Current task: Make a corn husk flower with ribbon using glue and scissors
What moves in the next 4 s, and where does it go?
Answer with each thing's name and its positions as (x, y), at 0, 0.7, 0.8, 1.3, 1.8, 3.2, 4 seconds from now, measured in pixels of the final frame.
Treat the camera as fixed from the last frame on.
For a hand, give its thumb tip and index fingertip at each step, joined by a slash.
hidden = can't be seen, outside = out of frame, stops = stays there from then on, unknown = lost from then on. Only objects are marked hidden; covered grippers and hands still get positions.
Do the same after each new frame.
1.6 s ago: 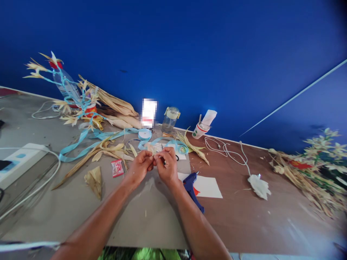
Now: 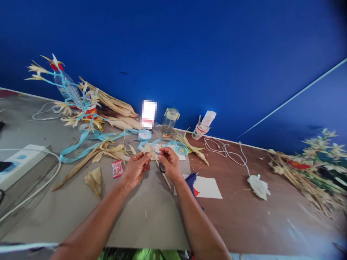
small corn husk flower: (152, 152) (134, 150) (134, 150) (134, 150) (147, 154) stops
blue hot glue gun: (191, 184) (191, 184) (191, 184) (188, 187) (190, 190) (189, 187) (187, 179)
left hand: (153, 154)/(146, 160) (144, 150)/(142, 155) (144, 150)/(141, 155) (145, 150)/(143, 154) (151, 155)/(150, 155) (153, 156)/(146, 160) (153, 157)/(145, 160)
right hand: (160, 156)/(159, 151) (177, 170)/(176, 164) (185, 177)/(183, 171) (190, 200)/(191, 192) (156, 156)/(154, 156) (196, 199)/(197, 188) (180, 194)/(179, 181)

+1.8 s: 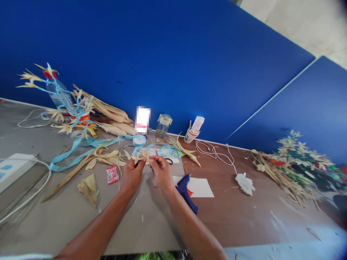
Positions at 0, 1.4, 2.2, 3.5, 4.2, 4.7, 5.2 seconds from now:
blue hot glue gun: (184, 189) (183, 189) (180, 178) (160, 176) (158, 176) (158, 178) (160, 179)
left hand: (147, 159)/(146, 159) (148, 160)/(141, 164) (148, 160)/(140, 164) (147, 159)/(141, 162) (147, 158)/(141, 163) (146, 158)/(139, 164) (145, 157)/(141, 160)
right hand: (151, 160)/(149, 160) (190, 200)/(191, 189) (175, 193)/(174, 181) (156, 185)/(155, 184) (154, 186)/(156, 186) (152, 188)/(158, 188) (155, 189)/(159, 188)

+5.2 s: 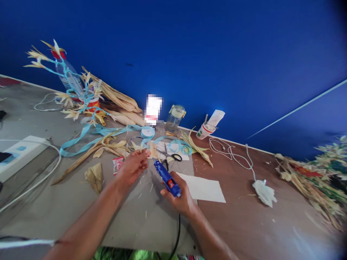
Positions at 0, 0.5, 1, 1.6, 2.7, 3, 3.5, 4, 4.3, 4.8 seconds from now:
blue hot glue gun: (168, 179) (165, 179) (162, 179) (160, 181) (167, 181) (176, 174) (163, 181) (161, 181) (161, 181) (156, 189)
right hand: (161, 189)/(165, 187) (158, 189)/(163, 187) (157, 188)/(164, 189) (155, 189)/(164, 190) (161, 190)/(170, 191) (168, 183)/(172, 181) (157, 191)/(166, 191) (155, 190)/(165, 190) (154, 190)/(163, 190) (156, 193)/(159, 190)

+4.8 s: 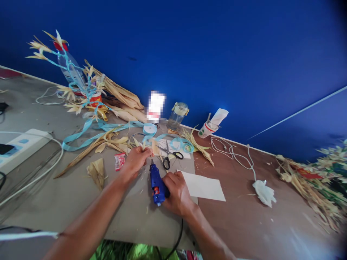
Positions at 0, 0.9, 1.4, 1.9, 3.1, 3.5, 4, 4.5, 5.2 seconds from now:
small corn husk flower: (152, 152) (156, 150) (163, 159) (163, 157) (160, 149) (162, 151) (163, 154) (164, 157) (164, 157)
blue hot glue gun: (158, 186) (173, 170) (170, 175) stops
left hand: (154, 150)/(153, 155) (157, 151)/(153, 154) (166, 160)/(162, 162) (163, 156)/(163, 156) (156, 148)/(158, 149) (163, 151)/(160, 149) (164, 158)/(160, 156) stops
right hand: (157, 189)/(161, 186) (173, 178)/(175, 173) (166, 164)/(164, 165) (165, 159)/(165, 162) (168, 150)/(167, 153) (169, 149)/(168, 152) (168, 151)/(169, 153) (168, 154)/(168, 156) (166, 155)/(166, 156)

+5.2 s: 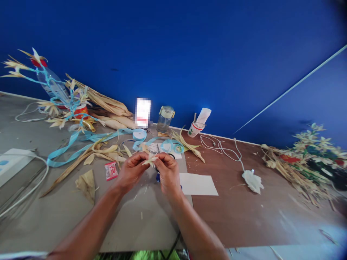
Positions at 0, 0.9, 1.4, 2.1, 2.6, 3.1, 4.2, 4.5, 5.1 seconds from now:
right hand: (153, 158)/(153, 160) (153, 159)/(154, 159) (153, 158)/(154, 160) (157, 158)/(157, 161) (155, 159)/(157, 162) (164, 150)/(158, 159) (151, 162)/(149, 158) stops

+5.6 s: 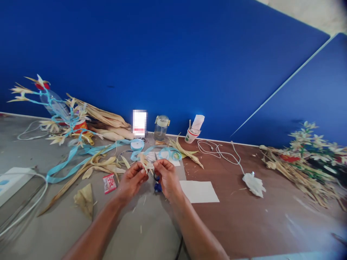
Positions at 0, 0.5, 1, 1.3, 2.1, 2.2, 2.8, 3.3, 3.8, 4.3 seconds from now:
small corn husk flower: (147, 166) (131, 158) (116, 151) (126, 155) (109, 153) (120, 153) (144, 165) (147, 168) stops
left hand: (147, 169)/(145, 170) (134, 162)/(133, 162) (122, 156)/(119, 157) (131, 159)/(129, 160) (115, 154)/(113, 156) (124, 156)/(122, 158) (145, 167)/(144, 168) (148, 170)/(147, 171) (148, 169)/(148, 172) (148, 170)/(147, 165)
right hand: (155, 162)/(156, 167) (168, 156)/(167, 161) (160, 161)/(160, 159) (154, 164)/(152, 158) (171, 154)/(163, 156) (157, 162)/(153, 167) (148, 170)/(146, 165) (147, 170)/(147, 168) (147, 168)/(146, 170) (150, 169)/(150, 170)

